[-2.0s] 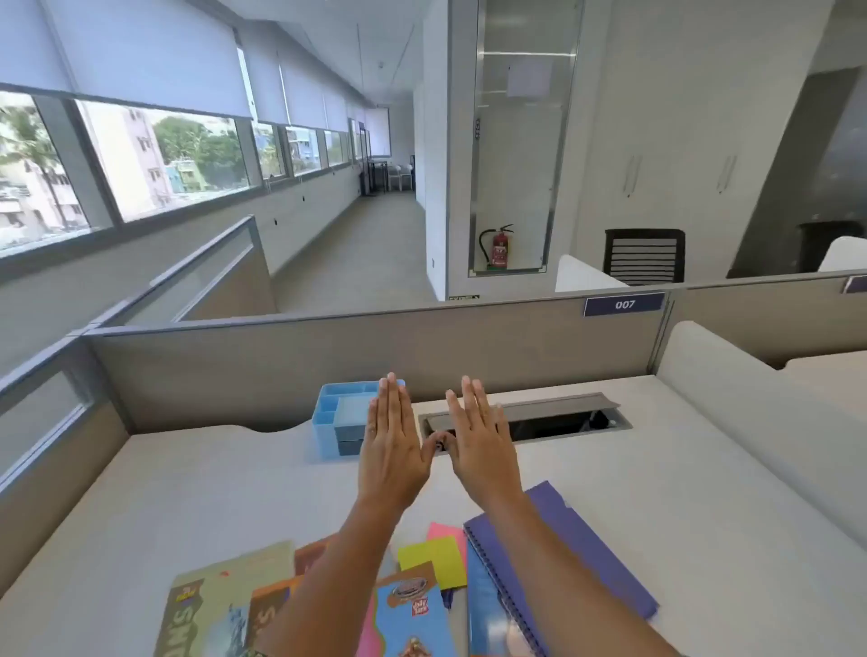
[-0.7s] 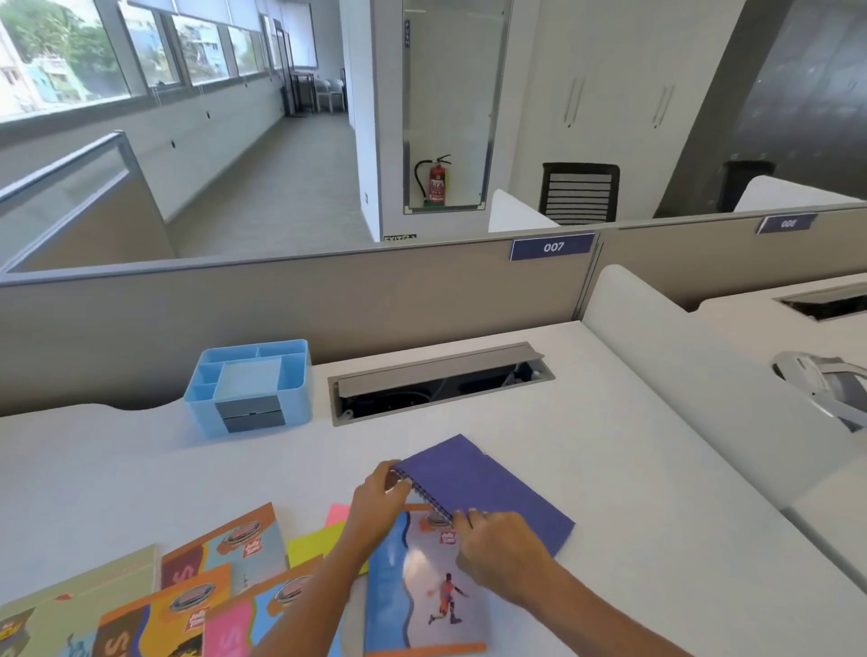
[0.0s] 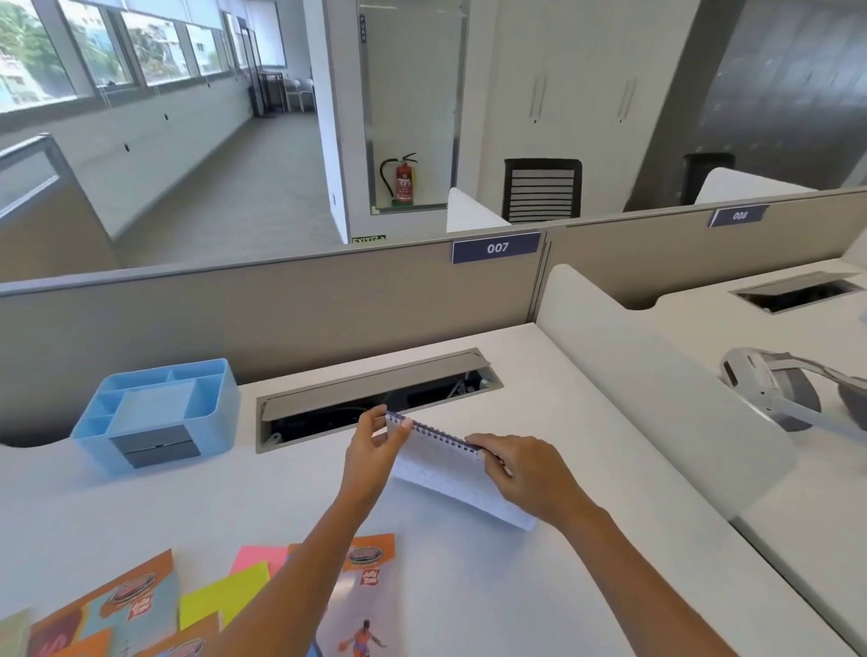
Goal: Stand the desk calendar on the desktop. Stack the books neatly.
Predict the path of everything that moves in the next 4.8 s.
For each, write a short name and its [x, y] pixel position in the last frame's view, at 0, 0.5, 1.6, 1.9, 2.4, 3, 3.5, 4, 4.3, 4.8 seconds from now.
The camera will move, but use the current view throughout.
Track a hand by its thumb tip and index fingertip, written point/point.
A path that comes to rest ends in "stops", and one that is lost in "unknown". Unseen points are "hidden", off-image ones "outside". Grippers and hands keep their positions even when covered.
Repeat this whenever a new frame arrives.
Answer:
purple spiral desk calendar: [454, 470] [470, 440] [472, 431] [467, 434] [464, 435] [470, 427] stops
large green Statue of Liberty notebook: [12, 634] [12, 634] [12, 634] [12, 634] [12, 634] [12, 634] [12, 634] outside outside outside
pink and blue notebook: [183, 642] [183, 642] [183, 642] [183, 642] [183, 642] [183, 642] [183, 642] outside outside outside
blue basketball player notebook: [355, 599] [355, 599] [355, 599] [355, 599] [355, 599] [355, 599] [370, 604] [329, 634] stops
left hand: [407, 419]/[394, 408] [414, 392]/[403, 394] [408, 406]/[398, 398] [409, 428]/[389, 398] [409, 467]/[388, 424] [327, 580]/[322, 550] outside outside outside outside
right hand: [486, 451]/[466, 436] [508, 411]/[489, 396] [540, 426]/[548, 408] [528, 443]/[538, 412] [519, 464]/[531, 434] [458, 545]/[477, 515] outside/[287, 623] outside outside outside

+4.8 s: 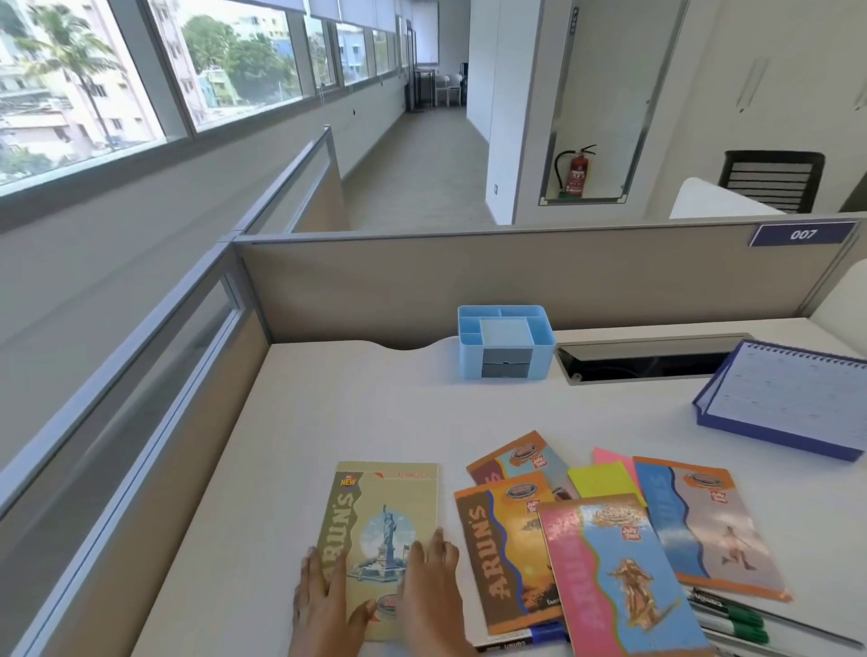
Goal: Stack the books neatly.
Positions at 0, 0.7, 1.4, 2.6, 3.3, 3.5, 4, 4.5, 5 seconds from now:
large green Statue of Liberty notebook: [379, 545] [385, 471] stops
pink and blue notebook: [620, 580] [599, 572] [455, 534] [374, 554] [369, 555] [335, 537] hidden hidden hidden
orange and brown notebook: [511, 553] [511, 553] [511, 553] [512, 547] [498, 515] [422, 549] [372, 558] stops
maroon and grey-blue notebook: [523, 462] [523, 462] [523, 462] [523, 462] [523, 462] [523, 462] [523, 462] [536, 488] [498, 500]
left hand: [377, 622]/[341, 575] [538, 567]/[541, 550] [404, 527]/[402, 525] [325, 592]/[326, 567] [360, 579]/[363, 566] [352, 573]/[362, 576] [306, 581]/[323, 554] [306, 570]/[309, 549] [376, 552]/[384, 554]
right hand: [412, 567]/[413, 529] [615, 560]/[654, 568] [505, 530]/[506, 546] [514, 555]/[565, 527] [547, 529]/[553, 514] [470, 551]/[474, 539] [422, 563]/[420, 557] [496, 540]/[520, 524] [487, 555]/[490, 571]

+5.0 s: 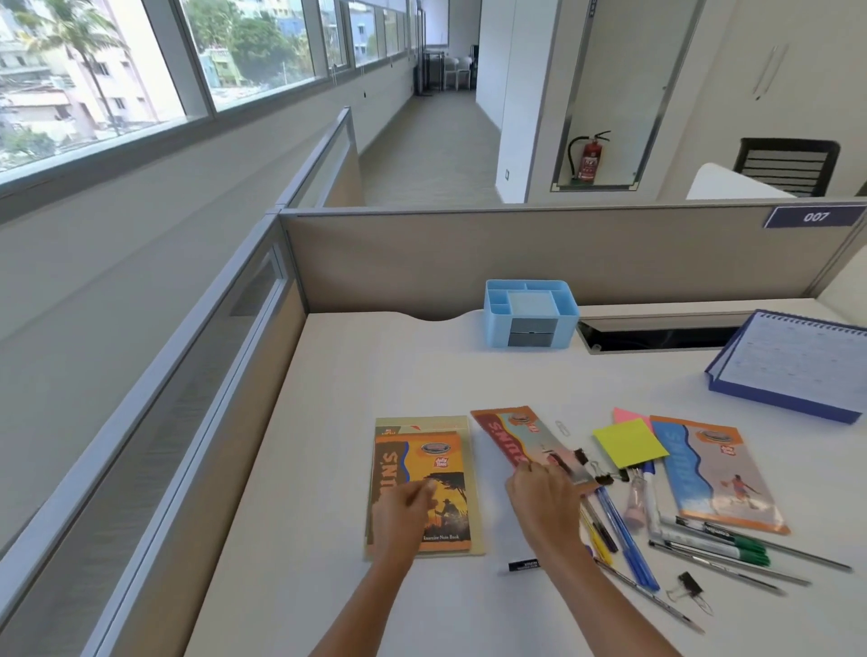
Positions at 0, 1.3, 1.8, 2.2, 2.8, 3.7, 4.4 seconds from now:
maroon and grey-blue notebook: [532, 447] [426, 491] [431, 488] [442, 484] [429, 482] [429, 482] hidden
blue basketball player notebook: [715, 471] [715, 471] [715, 471] [715, 471] [714, 474] [519, 461] [448, 490]
left hand: [431, 482]/[437, 486] [389, 496]/[380, 483] [389, 492]/[394, 486] [402, 491]/[392, 485] [556, 486]/[540, 459] [476, 480]/[483, 494] [410, 493]/[388, 489]
right hand: [527, 488]/[530, 501] [472, 509]/[466, 509] [473, 499]/[478, 492] [533, 477]/[532, 472] [722, 507]/[781, 516] [553, 482]/[555, 475] [508, 510]/[511, 499]

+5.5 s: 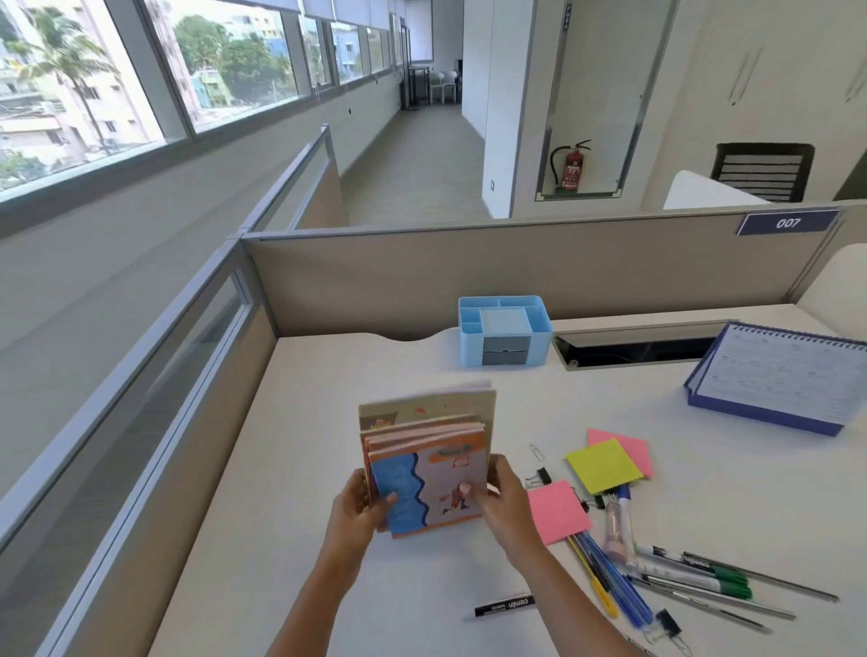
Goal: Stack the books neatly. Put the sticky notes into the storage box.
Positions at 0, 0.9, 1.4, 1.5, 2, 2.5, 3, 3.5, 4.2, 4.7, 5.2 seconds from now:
large green Statue of Liberty notebook: [428, 410] [430, 434] [428, 424] [430, 411] [407, 391] [409, 390] [399, 353] stops
blue basketball player notebook: [431, 484] [431, 478] [433, 476] [433, 468] [413, 447] [410, 441] [399, 395] [398, 380] stops
light blue storage box: [504, 331] [504, 331] [504, 331] [504, 331] [504, 331] [504, 331] [504, 331] [504, 331] [512, 335] [540, 372] [555, 403]
left hand: [396, 497]/[391, 474] [397, 496]/[364, 451] [392, 500]/[374, 463] [391, 489]/[378, 463] [376, 450]/[369, 453] [368, 445]/[369, 448] [363, 399]/[365, 404] [385, 357]/[380, 359] [470, 336]/[468, 338] [497, 380]/[494, 380] [509, 415]/[502, 414]
right hand: [466, 493]/[472, 473] [461, 482]/[481, 443] [462, 478]/[477, 448] [463, 471]/[474, 448] [431, 435]/[444, 440] [443, 442]/[447, 447] [425, 391]/[431, 397] [494, 371]/[492, 368] [563, 354]/[559, 336] [604, 392]/[595, 372] [628, 429]/[616, 407]

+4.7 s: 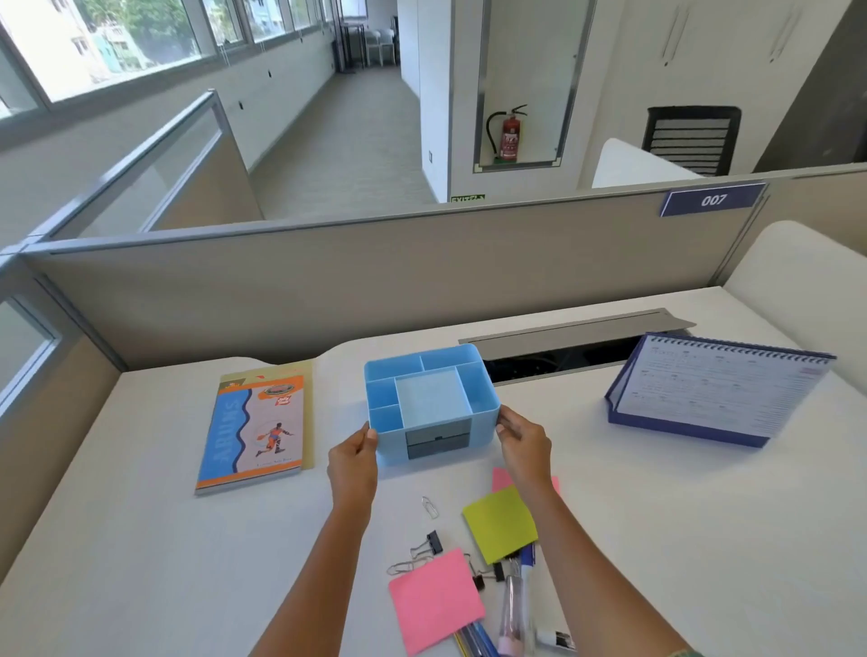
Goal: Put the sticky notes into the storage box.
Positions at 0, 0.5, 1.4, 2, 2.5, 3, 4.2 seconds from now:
light blue storage box: [432, 402] [446, 446] stops
yellow sticky note pad: [499, 523] [499, 523] [526, 570] [502, 477] [484, 384] [465, 384] [473, 403]
pink sticky note pad: [515, 480] [515, 480] [515, 480] [515, 480] [515, 480] [515, 480] [557, 576]
left hand: [369, 427]/[371, 422] [378, 480]/[376, 472] [458, 576]/[448, 563] [473, 478]/[468, 484] [456, 377]/[454, 373] [433, 370]/[433, 368] [513, 570]/[504, 564]
right hand: [503, 426]/[494, 401] [529, 477]/[515, 448] [534, 548]/[528, 540] [527, 472]/[523, 458] [509, 384]/[503, 376] [489, 379]/[486, 371] [568, 556]/[572, 551]

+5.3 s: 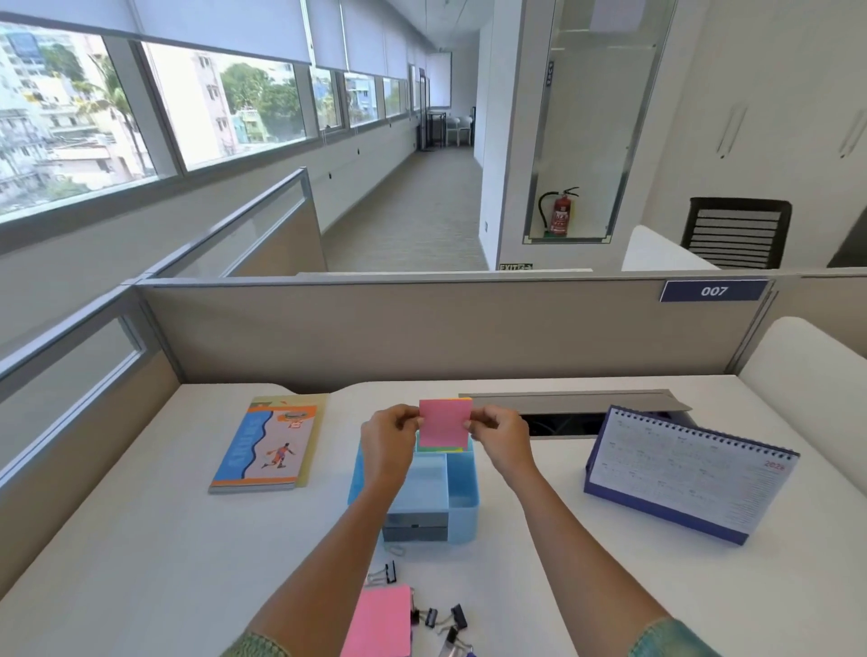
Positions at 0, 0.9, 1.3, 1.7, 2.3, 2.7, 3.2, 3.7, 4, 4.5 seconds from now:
pink sticky note pad: [444, 423] [443, 448] [443, 448] [443, 448] [443, 448] [443, 448] hidden hidden hidden hidden
pink sticky note pad: [378, 623] [378, 623] [378, 623] [375, 627] [375, 639] [385, 544] [437, 423] [440, 430] [440, 441] [440, 441]
left hand: [414, 416]/[420, 414] [343, 483]/[344, 473] [338, 599]/[325, 589] [360, 627]/[338, 623] [354, 636]/[332, 621] [364, 546]/[358, 544] [408, 415]/[415, 410] [414, 423]/[419, 419] [404, 439]/[407, 434] [383, 516]/[383, 498]
right hand: [466, 424]/[464, 419] [485, 452]/[476, 445] [480, 531]/[485, 515] [404, 614]/[405, 566] [400, 605]/[391, 600] [414, 548]/[416, 543] [466, 428]/[463, 423] [465, 430]/[462, 427] [476, 447]/[475, 444] [461, 648]/[470, 643]

